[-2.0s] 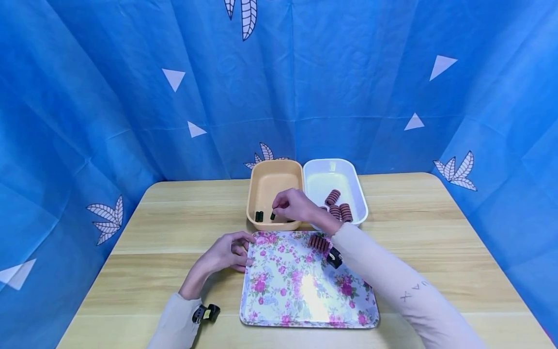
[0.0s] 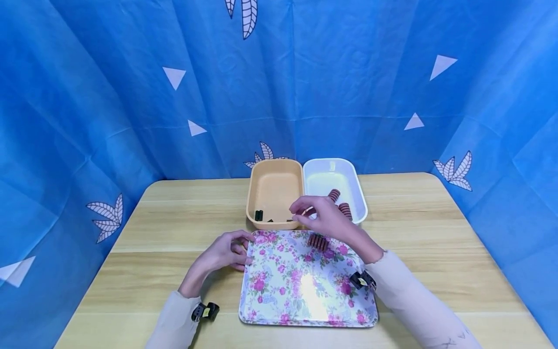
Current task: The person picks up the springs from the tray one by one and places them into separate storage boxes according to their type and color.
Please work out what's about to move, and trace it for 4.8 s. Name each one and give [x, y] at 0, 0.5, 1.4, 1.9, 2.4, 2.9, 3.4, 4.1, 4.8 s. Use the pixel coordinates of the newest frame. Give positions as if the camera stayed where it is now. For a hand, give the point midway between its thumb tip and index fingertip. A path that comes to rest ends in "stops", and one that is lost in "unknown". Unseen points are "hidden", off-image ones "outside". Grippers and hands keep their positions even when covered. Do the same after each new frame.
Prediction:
right hand: [289, 216] [298, 223] [314, 231] [318, 238] [317, 245] [315, 246] [314, 249] [318, 254] [321, 248]

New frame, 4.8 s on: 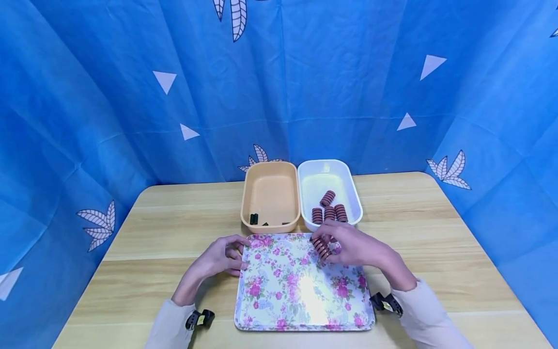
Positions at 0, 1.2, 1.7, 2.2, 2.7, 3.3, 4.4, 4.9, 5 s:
large reddish-brown spring: [322, 249] [344, 220] [351, 207] [351, 193] [343, 190] [341, 193] [338, 196] stops
right hand: [316, 251] [341, 222] [349, 208] [348, 194] [341, 191] [337, 194] [333, 197] [335, 190] [337, 190]

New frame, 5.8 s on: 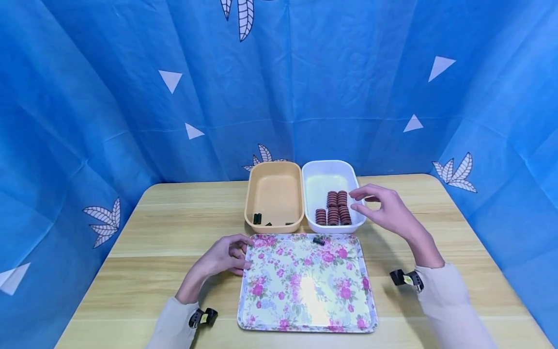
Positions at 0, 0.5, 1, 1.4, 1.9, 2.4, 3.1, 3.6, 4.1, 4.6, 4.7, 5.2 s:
right hand: [350, 201] [351, 207] [341, 218] [333, 226] [324, 239] [319, 248] [314, 247] [311, 249] [309, 251] [312, 256] [312, 256] [310, 250]

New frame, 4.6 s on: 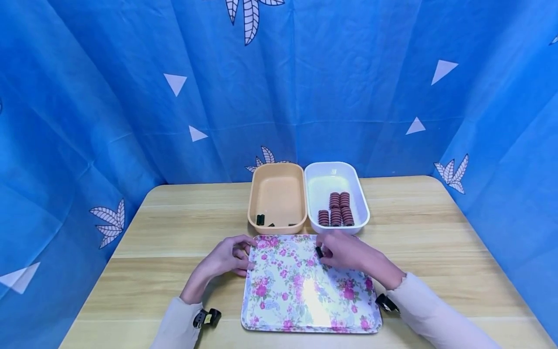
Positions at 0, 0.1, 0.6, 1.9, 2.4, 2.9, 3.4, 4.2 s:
small dark green spring: [319, 252] [319, 252] [319, 247] [309, 217] [300, 207] [292, 201] [284, 200] [278, 210]
right hand: [315, 257] [315, 257] [314, 251] [306, 221] [296, 212] [287, 204] [279, 205] [273, 213]

